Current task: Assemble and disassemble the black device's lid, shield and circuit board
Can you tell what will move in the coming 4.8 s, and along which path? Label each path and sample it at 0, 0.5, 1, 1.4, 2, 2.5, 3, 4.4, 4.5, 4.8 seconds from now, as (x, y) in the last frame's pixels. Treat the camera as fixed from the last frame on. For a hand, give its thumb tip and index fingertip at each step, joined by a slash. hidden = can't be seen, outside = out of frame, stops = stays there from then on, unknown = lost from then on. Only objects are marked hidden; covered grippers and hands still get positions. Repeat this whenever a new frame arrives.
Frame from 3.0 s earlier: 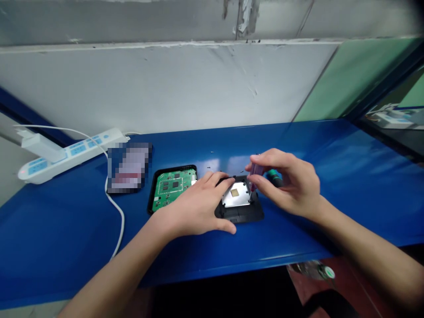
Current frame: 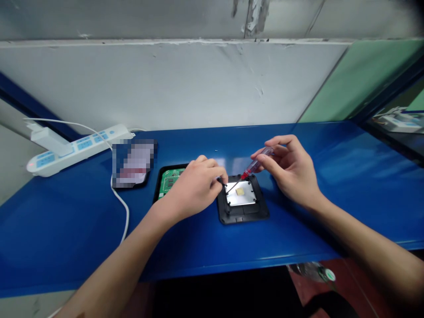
screwdriver with clear purple and red handle: (251, 168) (256, 163) (258, 163) (257, 162) (258, 162) (258, 162) (258, 162) (248, 171) stops
left hand: (214, 181)/(224, 187) (230, 189)/(227, 193) (231, 186)/(228, 192) (231, 185)/(228, 192) (230, 183)/(228, 192) (229, 182)/(228, 192) (230, 183)/(228, 193) (232, 228)/(234, 177) (233, 227)/(235, 177) (237, 226)/(239, 178)
right hand: (258, 157)/(268, 147) (264, 151)/(276, 142) (269, 147)/(282, 140) (269, 146)/(283, 140) (270, 146)/(285, 140) (270, 146)/(285, 140) (270, 146)/(286, 140) (254, 170)/(263, 148) stops

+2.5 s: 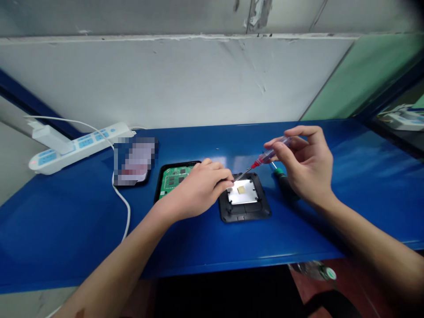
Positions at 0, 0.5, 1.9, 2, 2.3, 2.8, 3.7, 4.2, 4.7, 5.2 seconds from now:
screwdriver with clear purple and red handle: (261, 160) (261, 160) (251, 169) (251, 169) (251, 170) (249, 169) (243, 165) stops
left hand: (231, 180)/(230, 190) (232, 181)/(230, 191) (234, 226)/(236, 175) (235, 225)/(237, 175) (239, 225)/(241, 176) (246, 225)/(244, 180) stops
right hand: (273, 143)/(289, 138) (274, 144)/(290, 138) (256, 169)/(267, 146) (255, 170)/(266, 147) (258, 171)/(266, 147) (263, 167)/(259, 142) (236, 171)/(240, 147) (241, 169)/(244, 141) (245, 167)/(239, 143) (251, 165)/(242, 140)

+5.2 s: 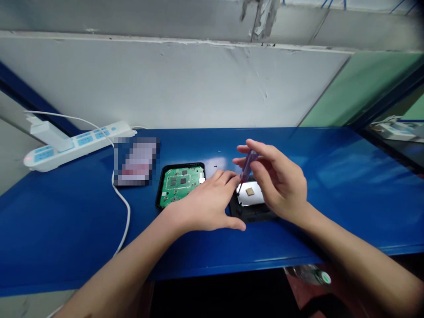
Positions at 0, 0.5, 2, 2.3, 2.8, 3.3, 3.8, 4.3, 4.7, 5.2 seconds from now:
right hand: (255, 169)/(249, 143) (252, 173)/(248, 149) (261, 169)/(256, 137) (244, 178)/(251, 158) (246, 174)/(250, 149) (248, 175)/(246, 146) (254, 172)/(246, 148) (242, 178)/(247, 159) (248, 172)/(243, 155) (247, 166)/(247, 151)

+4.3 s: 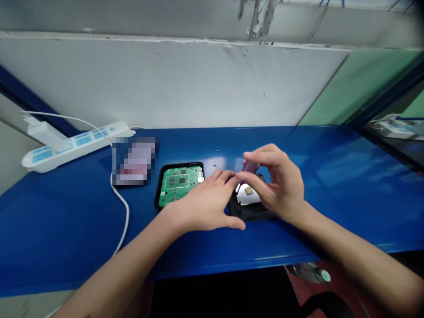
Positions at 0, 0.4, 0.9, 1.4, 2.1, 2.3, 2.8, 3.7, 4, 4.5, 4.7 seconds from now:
screwdriver with clear purple and red handle: hidden hidden hidden hidden (266, 164) (265, 164) (280, 166) stops
black lid with silver metal shield: (251, 197) (251, 197) (250, 197) (251, 197) (250, 199) (251, 199) (250, 200) (261, 202) stops
green circuit board: (180, 183) (180, 183) (180, 183) (180, 183) (180, 183) (180, 183) (180, 183) (180, 183) (189, 184) (190, 193) (211, 197)
black device case tray: (179, 185) (179, 185) (179, 185) (179, 185) (179, 185) (179, 185) (179, 185) (179, 185) (188, 185) (190, 194) (210, 197)
left hand: (246, 228)/(243, 183) (245, 227)/(243, 179) (246, 229)/(244, 184) (246, 226)/(243, 180) (242, 229)/(244, 182) (244, 229)/(244, 181) (242, 229)/(244, 181) (235, 221)/(233, 166) (194, 209)/(188, 160) (183, 217)/(187, 168) (202, 222)/(206, 170)
right hand: (240, 177)/(244, 158) (246, 171)/(241, 154) (245, 165)/(244, 150) (251, 167)/(254, 146) (259, 158)/(258, 153) (258, 160)/(258, 156) (259, 153)/(260, 149) (263, 147)/(262, 148) stops

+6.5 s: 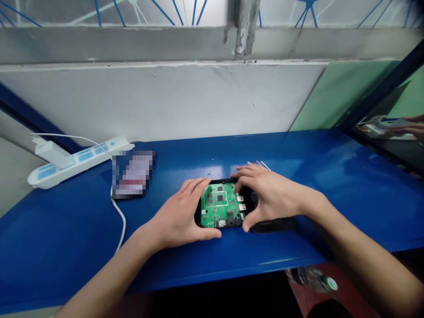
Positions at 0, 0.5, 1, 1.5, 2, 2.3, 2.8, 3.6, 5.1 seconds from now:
green circuit board: (222, 204) (221, 204) (219, 203) (217, 203) (218, 195) (216, 190) (215, 186) (215, 185) (217, 181)
black device case tray: (223, 205) (222, 205) (221, 207) (220, 207) (221, 220) stops
left hand: (219, 234)/(212, 181) (219, 234)/(211, 179) (218, 234)/(211, 185) (218, 237)/(211, 177) (212, 218)/(205, 166) (208, 209)/(202, 161) (208, 203)/(198, 158) (207, 202)/(198, 157) (233, 218)/(201, 145)
right hand: (244, 229)/(238, 196) (244, 233)/(241, 199) (243, 232)/(236, 197) (244, 208)/(227, 182) (243, 199)/(230, 170) (243, 195)/(229, 164) (235, 204)/(223, 153) (235, 205)/(223, 153) (228, 219)/(232, 144)

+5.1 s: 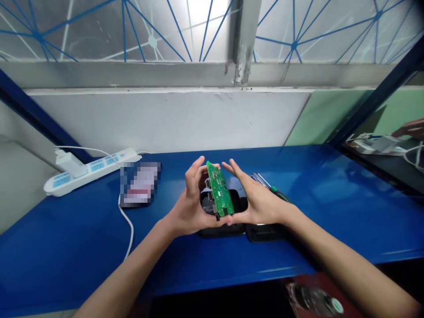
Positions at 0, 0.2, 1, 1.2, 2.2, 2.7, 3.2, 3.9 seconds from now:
green circuit board: (219, 190) (220, 190) (221, 180) (221, 183) stops
left hand: (233, 226)/(205, 159) (232, 226)/(207, 160) (217, 202)/(205, 157) (215, 203)/(211, 160) stops
right hand: (228, 227)/(232, 159) (229, 227)/(231, 160) (234, 202)/(239, 151) stops

